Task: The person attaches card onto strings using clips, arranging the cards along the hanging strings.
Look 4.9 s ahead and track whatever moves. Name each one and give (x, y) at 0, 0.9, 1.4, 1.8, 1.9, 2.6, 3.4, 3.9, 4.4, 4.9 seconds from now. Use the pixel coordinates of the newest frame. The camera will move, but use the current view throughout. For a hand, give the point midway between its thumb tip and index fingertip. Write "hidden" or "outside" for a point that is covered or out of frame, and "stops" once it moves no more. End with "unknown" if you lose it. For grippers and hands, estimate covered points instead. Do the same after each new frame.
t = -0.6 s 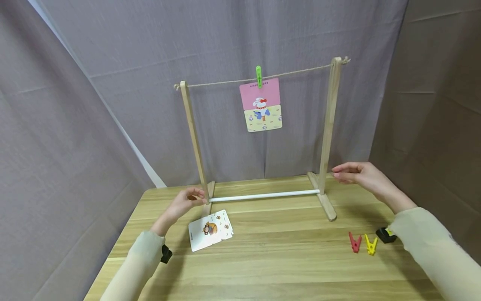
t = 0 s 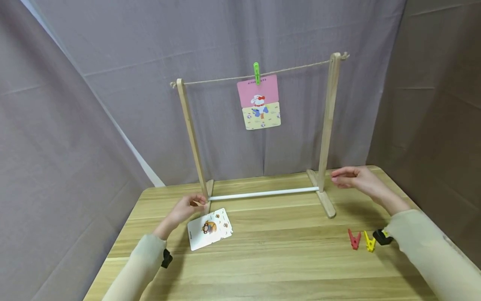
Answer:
left hand: (214, 204) (217, 210) (216, 213) (217, 214) (218, 215) (219, 217) (216, 218) (213, 218) (213, 217) (207, 215)
right hand: (339, 177) (349, 199) (354, 212) (356, 219) (357, 221) (357, 229) (351, 229) stops

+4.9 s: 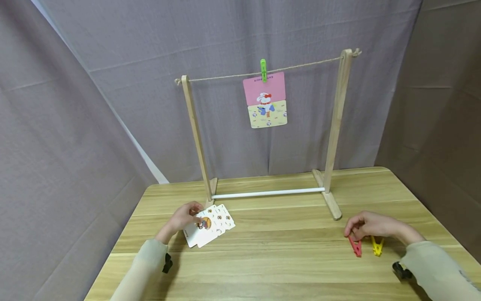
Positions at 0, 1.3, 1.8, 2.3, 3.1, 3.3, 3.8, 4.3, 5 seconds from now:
white card with monkey and burger picture: (204, 225) (202, 224) (202, 224) (202, 224) (201, 220) (202, 219) (201, 216) (202, 213) (202, 209)
red clothespin: (356, 246) (342, 237) (343, 238) (342, 234) (342, 227) (342, 225) (343, 219) (339, 214) (337, 207)
left hand: (211, 214) (209, 213) (209, 215) (209, 214) (209, 209) (209, 208) (207, 205) (206, 203) (206, 199)
right hand: (356, 235) (354, 232) (356, 237) (356, 234) (353, 225) (352, 222) (351, 215) (348, 209) (346, 202)

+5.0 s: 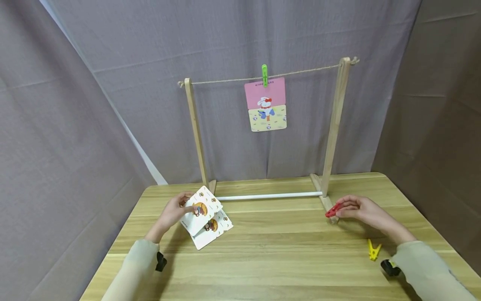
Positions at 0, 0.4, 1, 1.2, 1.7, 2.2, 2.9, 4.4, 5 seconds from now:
white card with monkey and burger picture: (201, 211) (201, 205) (204, 199) (204, 195) (204, 188) (204, 182) (206, 170) (213, 146) (216, 138)
red clothespin: (334, 210) (335, 207) (338, 204) (337, 204) (336, 202) (336, 199) stops
left hand: (205, 200) (205, 195) (206, 189) (207, 186) (206, 179) (205, 173) (207, 161) (210, 139) (213, 131)
right hand: (343, 206) (345, 204) (348, 201) (347, 200) (346, 197) (344, 195) stops

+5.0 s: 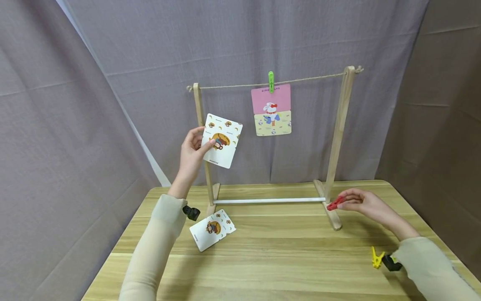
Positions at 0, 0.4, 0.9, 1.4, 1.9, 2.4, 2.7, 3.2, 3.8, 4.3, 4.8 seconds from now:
white card with monkey and burger picture: (222, 140) (223, 135) (221, 126) (221, 121) (220, 117) (220, 116) (220, 115) stops
red clothespin: (336, 204) (337, 204) (337, 203) (336, 204) (338, 203) (337, 195) (337, 185) (335, 170) (332, 157) (328, 136) (317, 117)
left hand: (219, 135) (220, 130) (218, 122) (218, 117) (219, 114) stops
right hand: (345, 199) (346, 199) (346, 200) (346, 200) (347, 198) (347, 191) (346, 182) (344, 168) (342, 155) (340, 135) (331, 116)

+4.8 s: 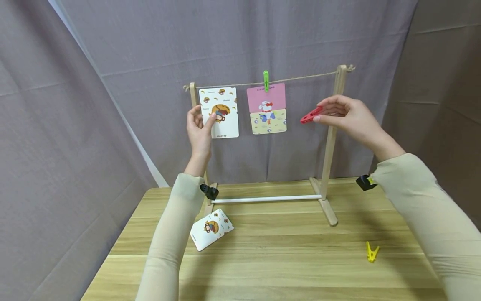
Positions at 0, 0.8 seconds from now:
red clothespin: (311, 115) (284, 93)
right hand: (324, 114) (296, 92)

